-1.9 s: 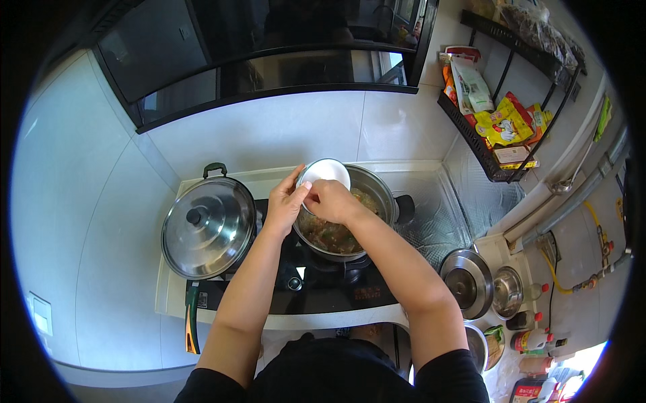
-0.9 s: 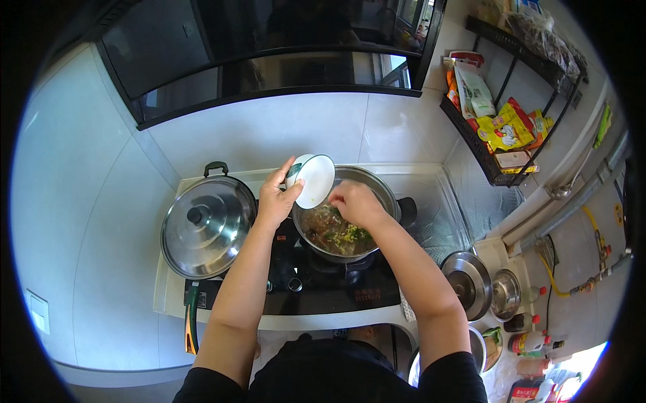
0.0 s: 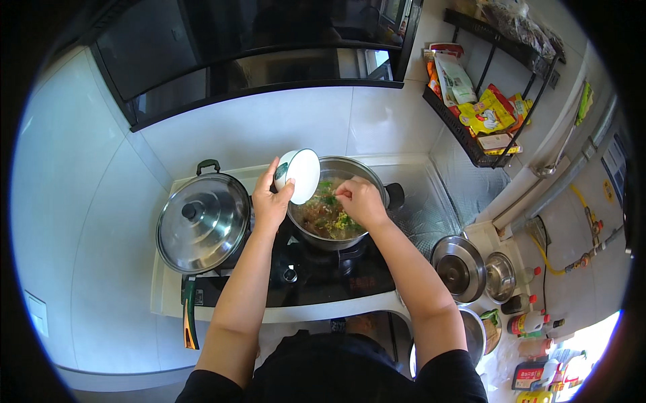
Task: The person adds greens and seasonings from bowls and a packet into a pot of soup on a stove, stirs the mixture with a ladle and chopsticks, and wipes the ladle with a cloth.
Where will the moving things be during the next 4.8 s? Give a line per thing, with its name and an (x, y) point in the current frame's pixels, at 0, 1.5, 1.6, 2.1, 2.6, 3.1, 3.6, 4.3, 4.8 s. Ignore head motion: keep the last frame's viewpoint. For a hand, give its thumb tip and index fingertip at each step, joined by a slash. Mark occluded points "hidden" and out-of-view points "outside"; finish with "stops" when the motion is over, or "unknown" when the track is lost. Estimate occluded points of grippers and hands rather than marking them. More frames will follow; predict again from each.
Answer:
small white bowl: (299, 176) (508, 359) (502, 362) (488, 356) (498, 361) stops
white and green seasoning packet: (455, 80) (455, 80) (455, 80) (455, 80) (455, 80) (455, 80) (459, 74) (465, 65) (373, 132)
left hand: (292, 181)/(277, 159) (504, 356)/(492, 347) (501, 360)/(489, 355) (497, 352)/(484, 352) (473, 292)/(468, 282) (381, 202)/(378, 194) (402, 136)/(395, 133) (450, 104)/(439, 80) (364, 179)/(352, 157)
right hand: (340, 199)/(335, 191) (502, 371)/(498, 368) (496, 374)/(493, 373) (484, 368)/(482, 370) (492, 300)/(499, 291) (407, 211)/(416, 198) (453, 93)/(455, 96) (460, 80)/(462, 81) (423, 178)/(416, 172)

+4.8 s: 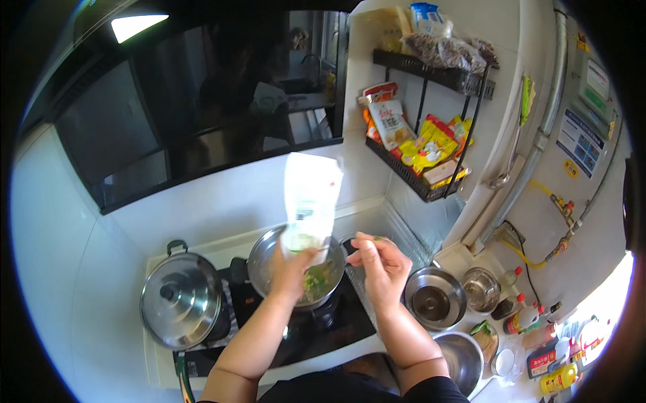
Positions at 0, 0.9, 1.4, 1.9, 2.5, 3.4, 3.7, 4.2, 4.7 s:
white and green seasoning packet: (310, 207) (251, 261) (266, 256) (262, 250) (238, 276) (284, 243) (343, 205) (389, 122) (389, 119)
left hand: (313, 248)/(299, 227) (233, 276)/(225, 262) (247, 273)/(237, 262) (246, 268)/(237, 261) (225, 298)/(218, 291) (275, 267)/(282, 258) (336, 234)/(338, 224) (379, 143)/(376, 145) (380, 139)/(379, 134)
right hand: (364, 240)/(358, 235) (333, 275)/(330, 271) (333, 264)/(332, 261) (332, 261)/(330, 258) (328, 266)/(326, 263) (313, 263)/(312, 257) (362, 221)/(357, 221) (407, 137)/(405, 137) (394, 149)/(396, 142)

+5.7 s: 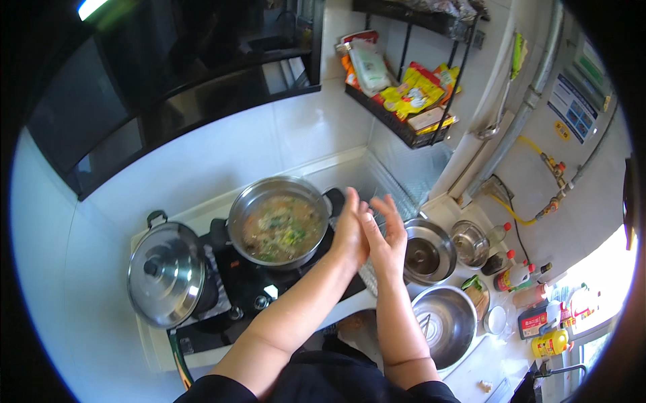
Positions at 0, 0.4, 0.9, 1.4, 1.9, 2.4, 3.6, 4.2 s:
steel ladle with green handle: (507, 93) (507, 93) (507, 93) (507, 91) (512, 85) (490, 200) (174, 329) outside
left hand: (347, 189)/(362, 196) (348, 261)/(375, 265) (360, 275)/(366, 278) (484, 109)/(481, 114) (497, 89)/(487, 99) (442, 191)/(483, 228) (213, 303)/(223, 318) (360, 380)/(365, 383)
right hand: (362, 219)/(368, 208) (366, 257)/(369, 242) (404, 278)/(417, 261) (493, 119)/(499, 115) (502, 103)/(503, 105) (440, 212)/(438, 198) (238, 349)/(233, 337) outside

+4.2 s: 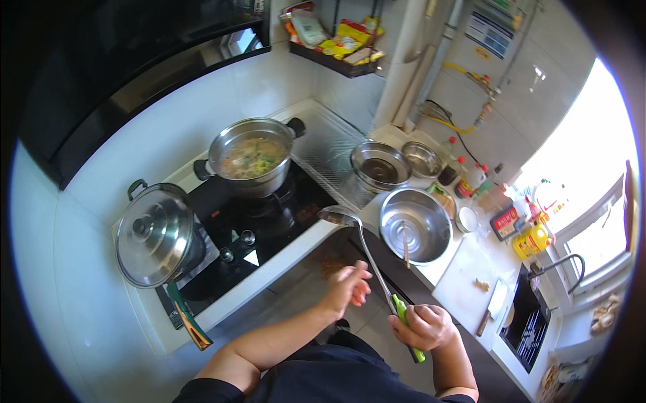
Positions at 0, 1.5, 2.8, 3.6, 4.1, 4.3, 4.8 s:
steel ladle with green handle: (376, 272) (469, 294) (534, 366) (571, 344) (591, 333) (591, 332) (573, 343)
beige cloth: hidden hidden (606, 318) (606, 318) (607, 311) (612, 298) (569, 326)
left hand: (358, 262)/(365, 274) (355, 274)/(364, 273) (531, 333)/(524, 338) (575, 327)/(573, 330) (595, 314)/(594, 317) (594, 312)/(593, 315) (574, 325)/(572, 326)
right hand: (401, 321)/(394, 317) (480, 307)/(481, 302) (508, 392)/(506, 385) (579, 348)/(583, 348) unknown

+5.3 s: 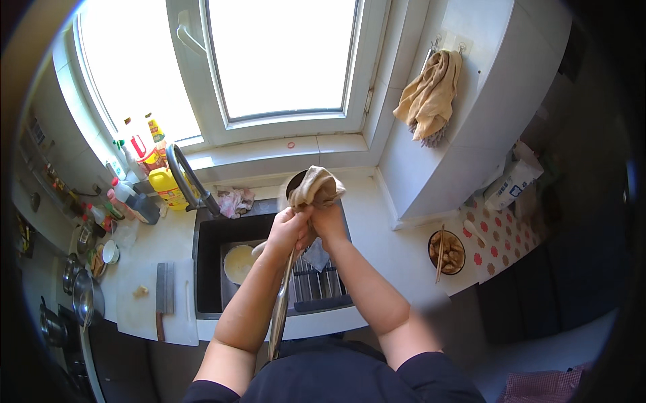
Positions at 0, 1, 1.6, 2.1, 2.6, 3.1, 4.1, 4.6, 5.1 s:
steel ladle with green handle: (290, 264) (278, 312) (288, 293) (285, 282) (285, 272) (292, 231) (293, 294) (306, 254) (309, 213)
beige cloth: (317, 189) (315, 219) (312, 233) (292, 232) (307, 238) (327, 215) (305, 210) (321, 241) (317, 238)
left hand: (306, 203)/(305, 221) (318, 258)/(310, 255) (308, 237)/(311, 249) (287, 216)/(302, 240) (278, 207)/(287, 224) (311, 244)/(287, 208) (307, 235)/(305, 229) (313, 206)/(305, 197) (303, 212)/(304, 211)
right hand: (303, 196)/(309, 197) (313, 242)/(314, 236) (312, 222)/(316, 211) (294, 223)/(290, 220) (311, 201)/(311, 197) (306, 200)/(306, 190) (306, 185)/(310, 175) (313, 196)/(315, 188) (313, 204)/(314, 196)

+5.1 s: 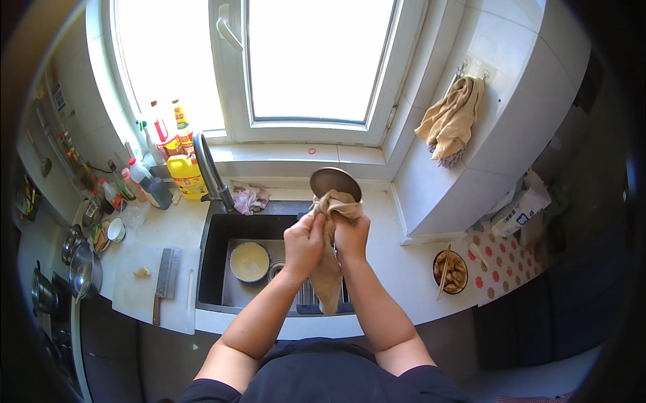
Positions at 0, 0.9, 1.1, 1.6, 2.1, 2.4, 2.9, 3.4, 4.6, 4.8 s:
steel ladle with green handle: (326, 217) (345, 197) (375, 113) (430, 105) (402, 131) (377, 153) (193, 289) (94, 356) hidden hidden
beige cloth: (330, 242) (393, 132) (442, 99) (454, 111) (455, 107) (454, 112) (454, 112) hidden hidden hidden
left hand: (321, 215)/(322, 215) (367, 150)/(356, 144) (396, 73)/(377, 72) (439, 84)/(433, 83) (426, 102)/(411, 109) (381, 114)/(385, 127) (160, 259)/(170, 258) (82, 354)/(88, 354) unknown
right hand: (330, 209)/(332, 201) (432, 118)/(434, 105) (492, 107)/(505, 86) (462, 136)/(467, 119) (455, 157)/(475, 132) (461, 184)/(484, 164) (222, 327)/(213, 296) (97, 357)/(95, 350) unknown

